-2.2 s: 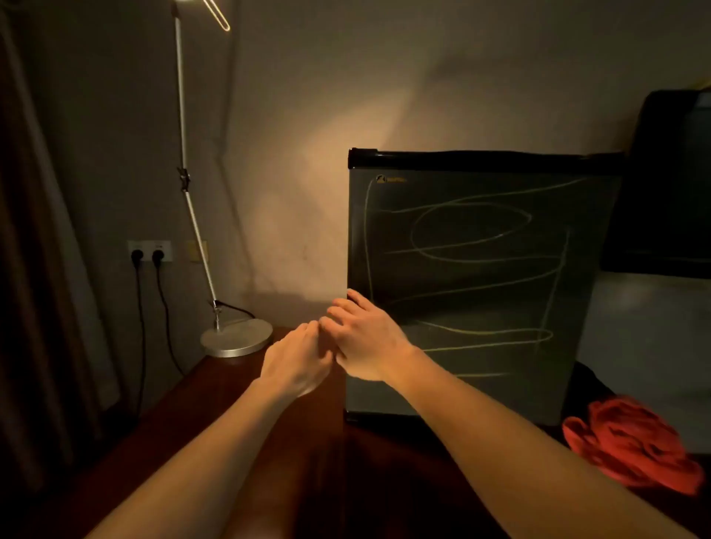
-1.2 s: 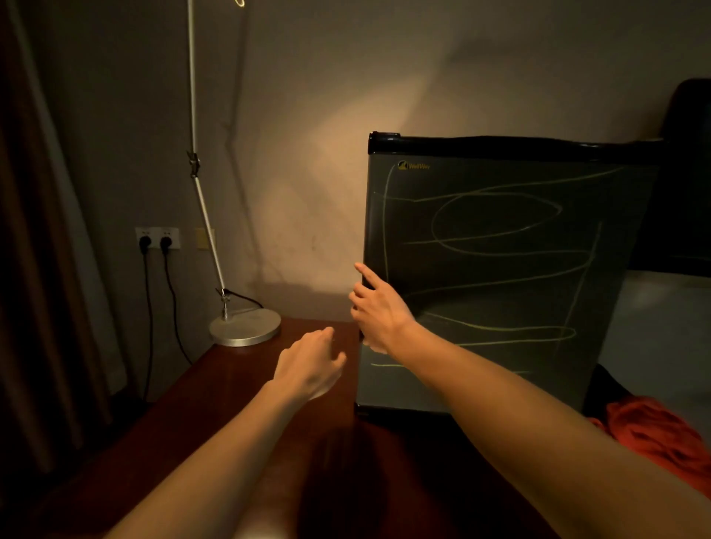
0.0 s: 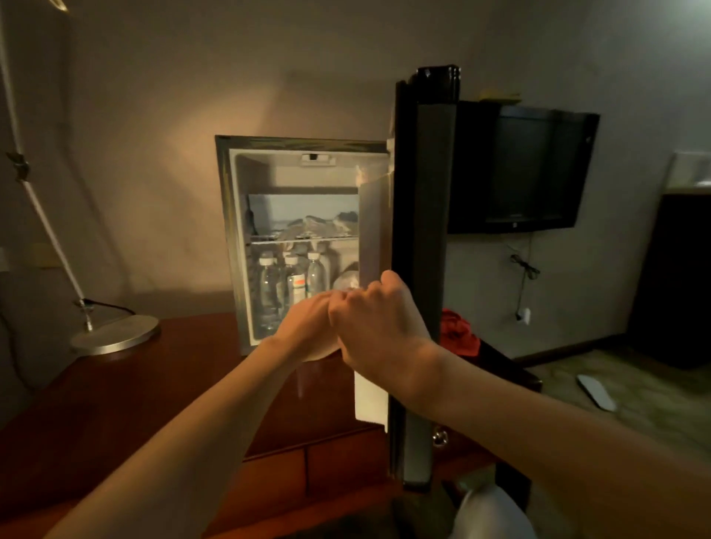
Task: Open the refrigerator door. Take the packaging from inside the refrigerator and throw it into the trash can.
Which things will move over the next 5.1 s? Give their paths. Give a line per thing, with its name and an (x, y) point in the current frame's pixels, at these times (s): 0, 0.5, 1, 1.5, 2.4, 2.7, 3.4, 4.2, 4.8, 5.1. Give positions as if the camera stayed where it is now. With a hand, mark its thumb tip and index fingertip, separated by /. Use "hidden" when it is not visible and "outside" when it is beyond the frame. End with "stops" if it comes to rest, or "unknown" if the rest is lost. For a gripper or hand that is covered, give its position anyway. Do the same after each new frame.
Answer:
mini fridge door: (409, 261) (507, 248) (517, 247) (519, 241) stops
small crumpled white wrapper: hidden hidden (463, 309) (463, 309) (463, 309) (483, 311) (478, 302) (492, 305) (606, 400) (666, 489)
crumpled translucent wrapper: hidden hidden hidden (529, 319) (529, 319) (511, 315) (514, 307) (519, 307) (627, 397) (706, 498)
left hand: (347, 308)/(360, 306) (440, 344)/(445, 323) (444, 350)/(440, 326) (428, 334)/(425, 335) (440, 318)/(445, 306) (473, 314)/(480, 304) (472, 296)/(470, 302) (463, 314)/(486, 310) (599, 397)/(592, 412) (644, 488)/(654, 459)
right hand: (336, 317)/(341, 302) (440, 332)/(442, 308) (461, 341)/(471, 331) (463, 321)/(474, 330) (487, 311)/(480, 306) (510, 317)/(516, 317) (520, 297)/(520, 309) (520, 313)/(519, 292) (621, 406)/(624, 392) (705, 501)/(709, 493)

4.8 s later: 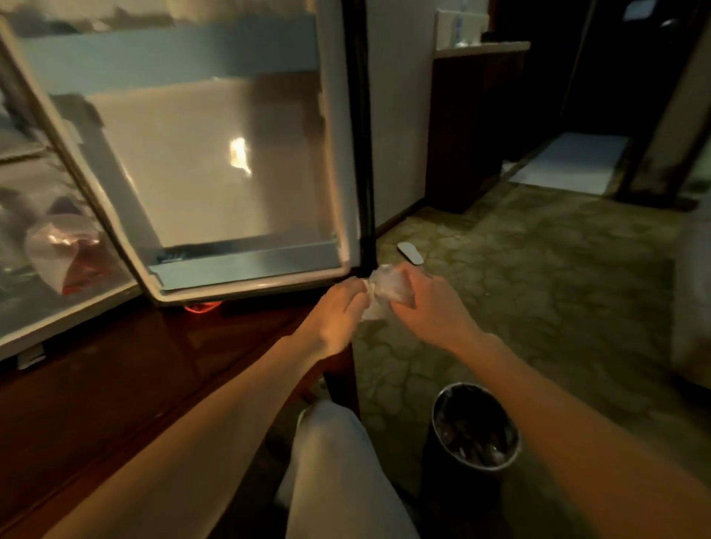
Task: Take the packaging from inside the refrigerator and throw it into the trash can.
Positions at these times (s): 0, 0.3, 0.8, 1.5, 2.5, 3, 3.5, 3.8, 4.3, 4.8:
small crumpled white wrapper: (369, 300) (435, 345) (467, 396) (459, 403) hidden hidden hidden hidden hidden hidden
crumpled translucent wrapper: (391, 284) (461, 338) (498, 386) (480, 425) hidden hidden hidden hidden hidden hidden
pink and red plastic packaging: (67, 253) (67, 253) (67, 253) (67, 253) (67, 253) (67, 253) (54, 249) (60, 247) (36, 257) outside
left hand: (368, 294)/(366, 311) (424, 348)/(429, 317) (457, 395)/(459, 387) (458, 399)/(452, 385) (177, 347)/(182, 335) outside outside outside outside outside
right hand: (387, 296)/(389, 279) (461, 342)/(463, 332) (492, 398)/(501, 395) (481, 403)/(486, 384) (213, 338)/(207, 305) (39, 318)/(27, 280) (36, 294)/(23, 242) (43, 278)/(38, 247) (26, 262)/(28, 248) outside

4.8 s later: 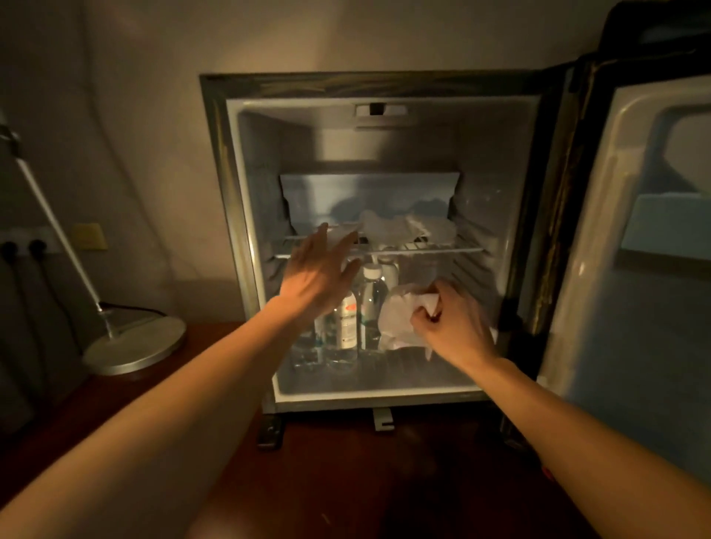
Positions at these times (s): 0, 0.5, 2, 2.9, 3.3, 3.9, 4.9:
pink and red plastic packaging: (407, 317) (400, 325) outside outside outside outside hidden
thin crumpled white scrap: (337, 233) (348, 231) outside outside outside hidden hidden
left hand: (357, 260)/(358, 228) (347, 240)/(350, 231) outside outside outside outside outside/(492, 518)

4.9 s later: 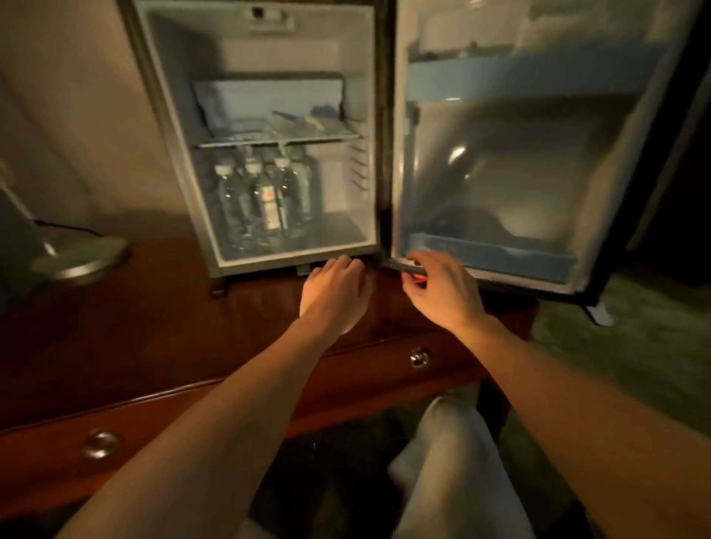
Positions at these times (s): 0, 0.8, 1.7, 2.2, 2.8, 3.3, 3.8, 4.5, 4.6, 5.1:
crumpled white tissue: (289, 124) (289, 124) (293, 108) (324, 189) (451, 309) (580, 425) (650, 500) (657, 525) (648, 527) hidden
crumpled white tissue: (327, 123) (327, 123) (322, 107) (339, 175) (477, 292) (626, 413) outside outside (672, 536) hidden
left hand: (366, 275)/(359, 275) (286, 165)/(279, 162) (283, 115)/(281, 105) (305, 184)/(310, 183) (454, 291)/(455, 293) (579, 396)/(579, 405) (636, 488)/(646, 485) (658, 524)/(660, 498) (648, 512)/(648, 486) (583, 415)/(585, 397)
right hand: (406, 275)/(408, 259) (325, 142)/(330, 121) (329, 114)/(324, 109) (344, 175)/(339, 173) (475, 303)/(472, 295) (616, 422)/(618, 414) outside (709, 521)/outside (706, 518)/(703, 511) (602, 416)/(602, 400)

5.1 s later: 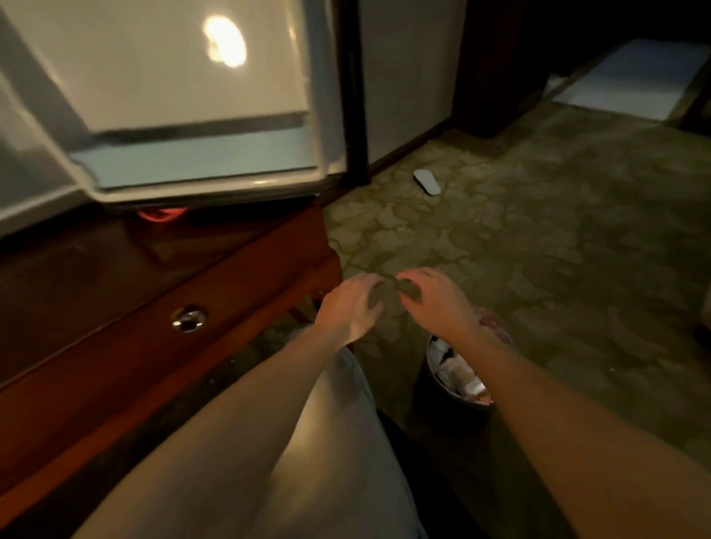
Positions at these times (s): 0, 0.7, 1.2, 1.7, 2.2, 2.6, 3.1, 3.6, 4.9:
large crumpled white paper: outside outside outside outside outside outside (46, 64) (307, 247) (482, 346)
small white paper scrap: outside outside outside outside outside outside outside (264, 253) (460, 341)
left hand: (383, 300)/(384, 280) (103, 184)/(103, 172) outside outside outside outside outside (277, 228)/(273, 217) (470, 352)/(465, 334)
right hand: (398, 293)/(399, 276) (126, 164)/(118, 131) outside outside outside outside (18, 23)/outside (314, 226)/(302, 211) (492, 344)/(510, 324)

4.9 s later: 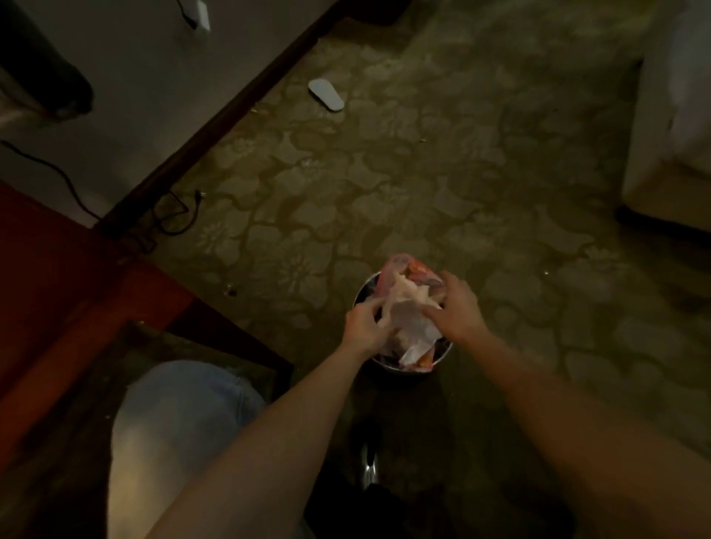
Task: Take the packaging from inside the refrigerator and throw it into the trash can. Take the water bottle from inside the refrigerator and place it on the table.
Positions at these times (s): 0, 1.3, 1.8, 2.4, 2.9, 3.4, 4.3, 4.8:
left hand: (398, 324)/(390, 300) outside unknown
right hand: (423, 306)/(440, 274) outside unknown

